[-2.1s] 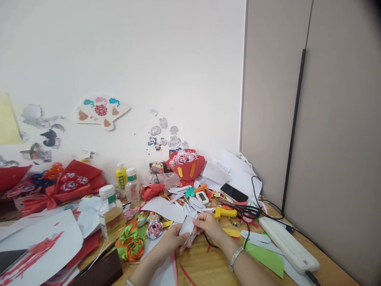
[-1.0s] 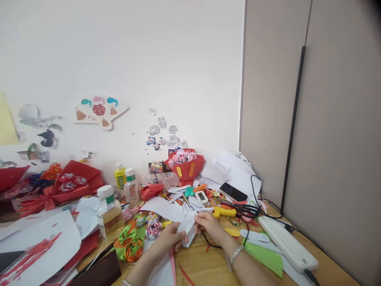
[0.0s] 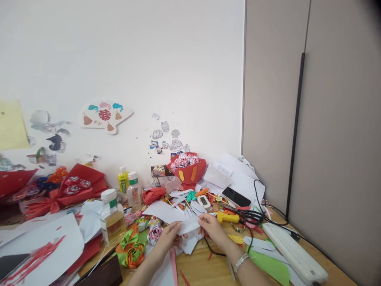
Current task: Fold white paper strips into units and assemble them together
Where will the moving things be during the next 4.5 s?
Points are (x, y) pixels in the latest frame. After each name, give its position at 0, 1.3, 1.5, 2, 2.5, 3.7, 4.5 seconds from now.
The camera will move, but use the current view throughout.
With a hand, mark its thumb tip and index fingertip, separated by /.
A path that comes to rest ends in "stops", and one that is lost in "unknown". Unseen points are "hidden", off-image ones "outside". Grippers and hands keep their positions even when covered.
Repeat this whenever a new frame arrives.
white paper strip: (189, 226) (190, 231) (190, 236) (190, 234) (190, 235) (187, 232) (186, 231)
left hand: (184, 222)/(187, 229) (188, 227)/(186, 233) (191, 230)/(189, 235) (189, 229)/(187, 235) (190, 230)/(186, 237) (187, 230)/(187, 232) (187, 228)/(185, 229)
right hand: (198, 219)/(197, 224) (196, 226)/(191, 226) (193, 231)/(191, 235) (193, 230)/(193, 238) (192, 232)/(189, 237) (194, 228)/(192, 233) (194, 229)/(191, 233)

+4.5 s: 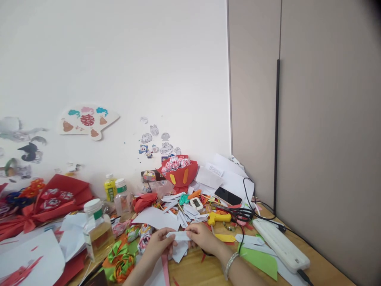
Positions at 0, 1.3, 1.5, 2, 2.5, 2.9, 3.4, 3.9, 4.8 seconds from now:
white paper strip: (179, 236) (179, 237) (179, 237) (179, 237) (178, 235) (177, 235) (176, 234) (184, 225) (191, 220)
left hand: (179, 233)/(177, 234) (182, 235)/(181, 238) (182, 234)/(180, 235) (181, 231)/(179, 231) (177, 227)/(178, 231) (174, 224)/(175, 229) (170, 222)/(175, 227) (169, 222)/(174, 221) unknown
right hand: (187, 232)/(184, 237) (182, 239)/(181, 240) (182, 238)/(181, 239) (183, 238)/(182, 234) (183, 237)/(184, 243) (182, 238)/(184, 245) (183, 235)/(187, 245) (187, 226)/(191, 235) (195, 226)/(189, 217)

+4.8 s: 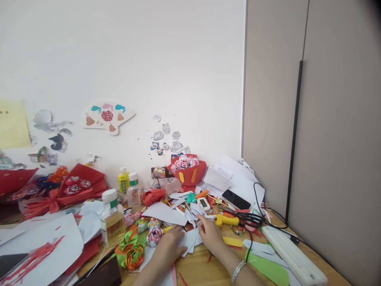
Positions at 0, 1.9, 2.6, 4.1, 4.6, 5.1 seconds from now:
white paper strip: (189, 240) (183, 235) (187, 230) (191, 230) (188, 229) (189, 226)
right hand: (201, 225)/(196, 215) (194, 229)/(191, 216) (190, 235)/(187, 227) (197, 218)/(196, 225) (197, 219)/(198, 227) unknown

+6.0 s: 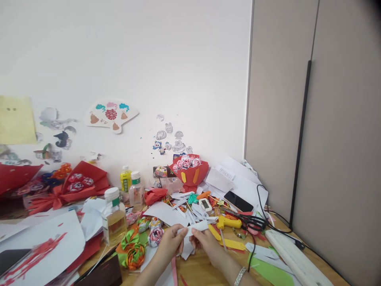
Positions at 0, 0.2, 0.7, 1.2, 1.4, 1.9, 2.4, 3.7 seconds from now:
left hand: (189, 227)/(186, 239) (190, 228)/(190, 236) (192, 230)/(190, 234) (192, 230)/(190, 236) (191, 229)/(189, 235) (191, 232)/(188, 236) (193, 234)/(188, 238) (194, 236)/(189, 232)
right hand: (192, 228)/(190, 240) (193, 228)/(195, 240) (194, 226)/(194, 239) (202, 219)/(195, 239) (202, 218)/(198, 238) (193, 227)/(194, 240) (189, 233)/(190, 242) (189, 235)/(191, 240)

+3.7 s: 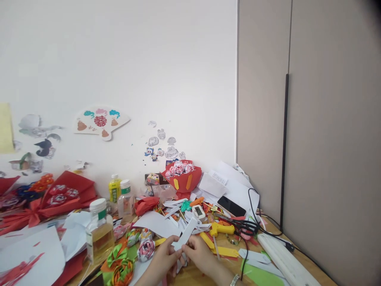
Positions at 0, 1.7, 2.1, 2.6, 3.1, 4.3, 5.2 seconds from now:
white paper strip: (186, 234) (183, 258) (187, 264) (185, 255) (186, 257) (189, 261) (189, 263)
right hand: (181, 246)/(183, 251) (187, 234)/(190, 248) (182, 244)/(181, 241) (183, 241)/(180, 243) (182, 240)/(179, 247) (181, 245)/(182, 248) (182, 244)/(181, 250)

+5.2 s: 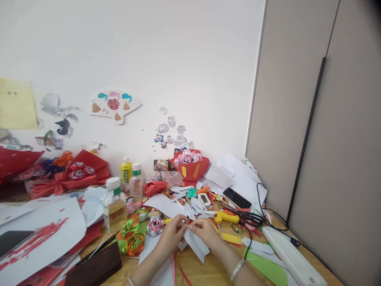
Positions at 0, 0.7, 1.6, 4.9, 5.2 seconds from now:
white paper strip: (195, 243) (194, 236) (188, 233) (183, 241) (182, 241)
right hand: (189, 225)/(187, 230) (212, 199)/(213, 194) (190, 224)/(188, 229) (189, 238)/(188, 247) (189, 239)/(188, 248)

